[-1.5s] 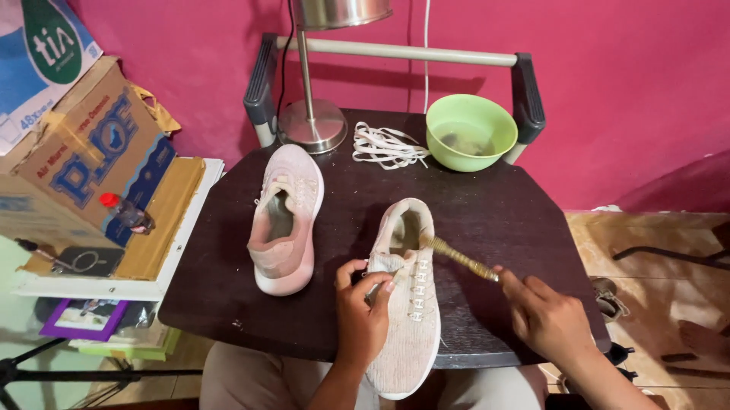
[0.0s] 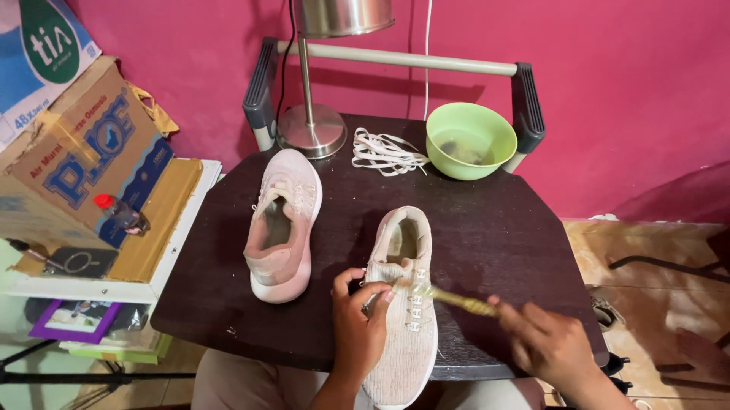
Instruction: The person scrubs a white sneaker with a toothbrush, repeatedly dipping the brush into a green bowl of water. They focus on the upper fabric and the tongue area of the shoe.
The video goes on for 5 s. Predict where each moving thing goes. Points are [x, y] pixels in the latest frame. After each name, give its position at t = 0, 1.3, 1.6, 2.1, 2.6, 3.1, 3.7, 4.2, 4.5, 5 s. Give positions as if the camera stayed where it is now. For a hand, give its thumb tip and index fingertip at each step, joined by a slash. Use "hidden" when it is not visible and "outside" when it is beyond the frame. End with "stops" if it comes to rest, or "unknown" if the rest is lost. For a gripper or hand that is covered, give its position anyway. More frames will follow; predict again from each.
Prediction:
yellow toothbrush: [447, 297] [451, 269] [458, 268] [468, 259] [468, 264] [438, 304] [454, 276] [444, 287] [447, 286] [436, 303]
right hand: [510, 322]/[489, 297] [508, 311]/[491, 284] [510, 313]/[494, 285] [516, 302]/[505, 283] [510, 304]/[502, 284] [506, 321]/[493, 298] [506, 314]/[493, 290] [510, 319]/[489, 295] [502, 325]/[483, 300] [501, 325]/[483, 300]

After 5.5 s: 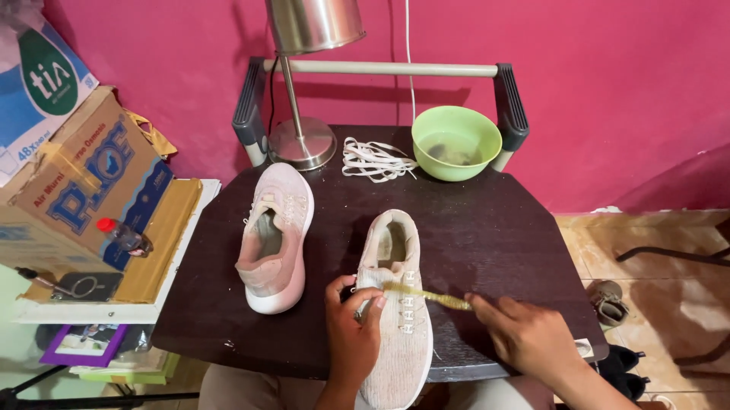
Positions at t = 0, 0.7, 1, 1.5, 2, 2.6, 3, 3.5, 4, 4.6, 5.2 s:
yellow toothbrush: [431, 296] [435, 294] [451, 274] [435, 288] [434, 289] [433, 296] [453, 259] [454, 270] [447, 296] [453, 288] [483, 233]
off-white knit sneaker: [396, 312] [396, 308] [396, 308] [396, 310] [396, 311] [394, 310] [394, 309] [395, 309] [393, 310] [383, 300] [395, 304]
left hand: [378, 299]/[383, 296] [379, 297]/[383, 296] [379, 297]/[384, 295] [380, 298]/[384, 295] [380, 297]/[384, 294] [381, 299]/[383, 296] [388, 305]/[383, 298] [391, 306]/[383, 301] [391, 305]/[383, 300] [391, 303]/[370, 277] [410, 288]/[381, 255]
right hand: [498, 317]/[479, 292] [501, 311]/[487, 289] [500, 300]/[490, 279] [494, 309]/[480, 289] [493, 309]/[481, 288] [491, 313]/[476, 293] [506, 297]/[490, 276] [505, 296]/[490, 272] [496, 309]/[487, 324] [497, 299]/[483, 310] [522, 266]/[509, 266]

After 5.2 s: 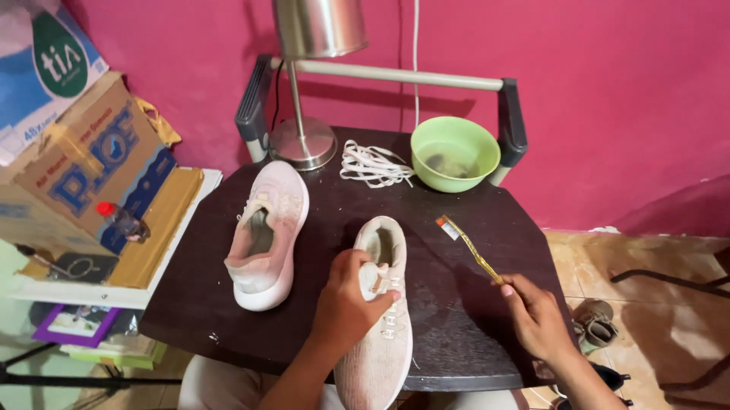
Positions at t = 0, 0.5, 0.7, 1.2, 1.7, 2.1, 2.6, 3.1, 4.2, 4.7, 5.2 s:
yellow toothbrush: [472, 249] [489, 237] [507, 220] [418, 305] [434, 302] [436, 296] [455, 280] [416, 283] [403, 329] [411, 327] [392, 316]
off-white knit sneaker: [378, 313] [358, 312] [348, 319] [347, 314] [352, 312] [352, 313] [347, 311] [342, 303] [338, 305] stops
left hand: [394, 299]/[369, 263] [362, 288]/[365, 251] [370, 295]/[369, 267] [366, 271]/[383, 276] [367, 266]/[379, 273] [366, 264]/[378, 273] [362, 272]/[377, 274] [370, 294]/[362, 288] [353, 297]/[350, 293] [349, 296]/[352, 297] [346, 308]/[350, 312]
right hand: [507, 287]/[495, 285] [518, 276]/[506, 274] [525, 267]/[510, 267] [458, 336]/[442, 310] [456, 330]/[451, 311] [461, 326]/[457, 311] [477, 319]/[469, 314] [435, 322]/[421, 334] [421, 359]/[416, 345] [430, 358]/[426, 347] [417, 358]/[419, 327]

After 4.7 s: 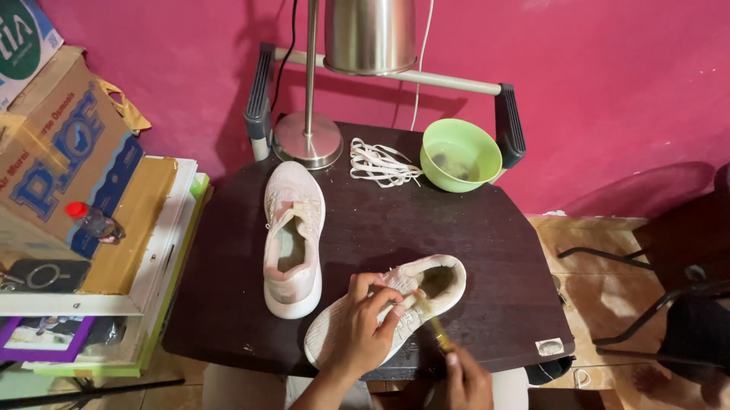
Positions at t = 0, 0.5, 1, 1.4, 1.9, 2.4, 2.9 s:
yellow toothbrush: [436, 325] [426, 318] [433, 306] [432, 305] [457, 302] [459, 301] [443, 317]
left hand: [401, 307]/[398, 306] [395, 318]/[398, 321] [398, 319]/[401, 318] [401, 320]/[397, 320] [393, 314]/[388, 310] [394, 307]/[387, 304] [396, 295]/[389, 294]
right hand: [459, 352]/[449, 341] [455, 356]/[453, 327] [461, 351]/[456, 314] [458, 356]/[448, 317] [466, 350]/[466, 321] [463, 341]/[465, 316] [470, 345]/[469, 322]

